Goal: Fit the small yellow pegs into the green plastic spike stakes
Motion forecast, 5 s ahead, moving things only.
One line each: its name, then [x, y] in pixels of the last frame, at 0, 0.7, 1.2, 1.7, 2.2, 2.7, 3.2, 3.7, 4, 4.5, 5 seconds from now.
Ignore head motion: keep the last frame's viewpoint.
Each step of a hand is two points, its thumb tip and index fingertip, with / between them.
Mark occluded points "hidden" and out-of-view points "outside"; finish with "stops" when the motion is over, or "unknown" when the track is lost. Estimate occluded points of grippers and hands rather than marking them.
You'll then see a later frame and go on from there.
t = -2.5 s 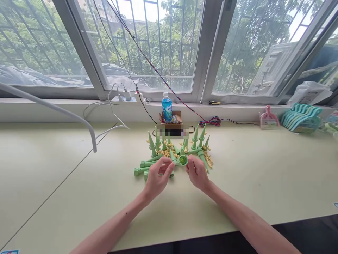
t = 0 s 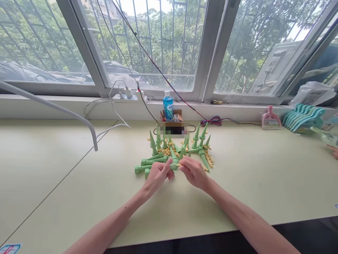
green plastic spike stake: [175, 167] [178, 169] [178, 165] [180, 162] [176, 163] [178, 163] [180, 162] [180, 161] [178, 164] [178, 167] [180, 170]
small yellow peg: [180, 166] hidden hidden hidden [182, 164] [183, 163] [184, 160] [184, 162] [183, 163] [182, 164] hidden
left hand: [173, 159]/[174, 180] [181, 172]/[176, 169] [179, 170]/[180, 166] [178, 167]/[178, 163] [173, 159]/[171, 177] [178, 164]/[178, 166] [179, 170]/[181, 162] [176, 164]/[176, 163] [175, 163]/[176, 177] [176, 163]/[169, 178] [181, 170]/[177, 171]
right hand: [180, 167]/[180, 170] [184, 162]/[188, 172] [185, 162]/[187, 173] [187, 160]/[188, 169] [184, 163]/[184, 170] [184, 162]/[185, 169] [185, 160]/[189, 170] [187, 158]/[190, 169] [185, 160]/[188, 169] [183, 163]/[185, 171] [185, 161]/[188, 171]

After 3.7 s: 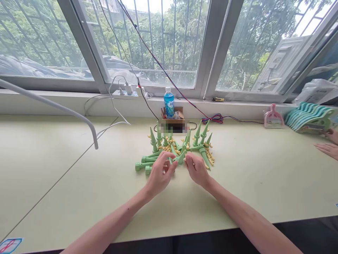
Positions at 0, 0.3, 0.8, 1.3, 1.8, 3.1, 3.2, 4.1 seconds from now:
green plastic spike stake: [180, 159] [178, 162] [178, 164] [181, 167] [180, 159] [178, 160] stops
left hand: [176, 162]/[177, 160] [176, 160]/[176, 175] [176, 161]/[170, 175] [181, 168]/[178, 168] [179, 163]/[176, 164] [182, 168]/[179, 167] [182, 170]/[182, 164] [174, 155]/[173, 167]
right hand: [187, 156]/[190, 166] [186, 157]/[188, 167] [184, 160]/[185, 168] [185, 158]/[188, 169] [188, 156]/[189, 167] [184, 157]/[189, 168] [184, 157]/[188, 168] [182, 158]/[183, 165]

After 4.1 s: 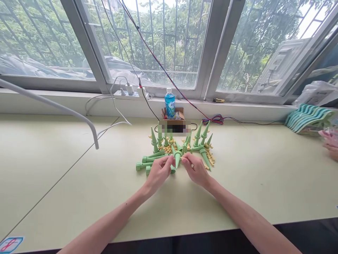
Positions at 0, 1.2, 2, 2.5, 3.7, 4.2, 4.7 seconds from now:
left hand: [175, 156]/[174, 168] [180, 165]/[177, 161] [176, 158]/[170, 170] [182, 168]/[180, 161] [181, 164]/[176, 171] [183, 170]/[181, 165] [176, 157]/[177, 169]
right hand: [183, 158]/[184, 165] [185, 158]/[187, 168] [182, 161]/[184, 166] [184, 158]/[189, 170] [185, 160]/[188, 169] [185, 158]/[189, 171] [186, 158]/[185, 165]

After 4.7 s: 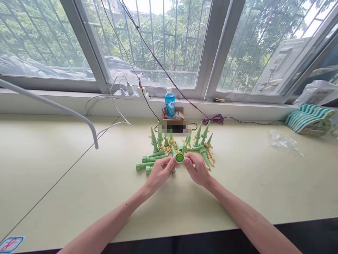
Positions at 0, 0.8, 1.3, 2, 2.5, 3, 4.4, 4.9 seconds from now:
left hand: [176, 157]/[177, 169] [181, 164]/[180, 167] [181, 167]/[182, 158] [178, 158]/[176, 172] [180, 162]/[177, 169] [183, 171]/[183, 161] [181, 166]/[179, 165] [179, 163]/[178, 158]
right hand: [186, 158]/[185, 165] [186, 160]/[190, 169] [185, 158]/[189, 168] [182, 161]/[183, 167] [184, 162]/[187, 168] [186, 158]/[190, 171] [184, 160]/[191, 170] [185, 158]/[189, 168]

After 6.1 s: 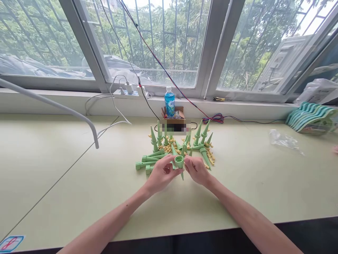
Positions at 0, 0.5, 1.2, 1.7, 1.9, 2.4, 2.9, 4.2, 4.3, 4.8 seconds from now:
green plastic spike stake: [180, 164] [179, 156] [177, 162] [180, 160] [180, 160] [181, 159] [178, 164] [177, 160] stops
left hand: [183, 169]/[182, 163] [175, 155]/[175, 165] [176, 158]/[173, 171] [182, 169]/[180, 161] [181, 168]/[181, 162] [177, 162]/[177, 161] [178, 161]/[170, 172] [182, 167]/[179, 163] [181, 166]/[180, 163] [174, 155]/[172, 168]

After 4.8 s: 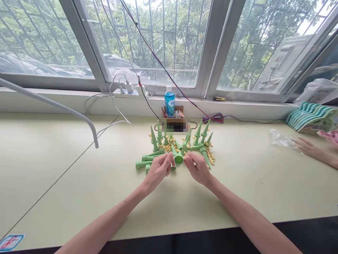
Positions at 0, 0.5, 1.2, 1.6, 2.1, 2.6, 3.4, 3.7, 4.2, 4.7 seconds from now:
left hand: [173, 154]/[172, 167] [178, 159]/[178, 165] [180, 164]/[180, 159] [177, 155]/[175, 166] [178, 159]/[176, 161] [181, 165]/[179, 158] [176, 157]/[176, 168] [181, 166]/[180, 164] [180, 161]/[177, 159] [178, 158]/[177, 168]

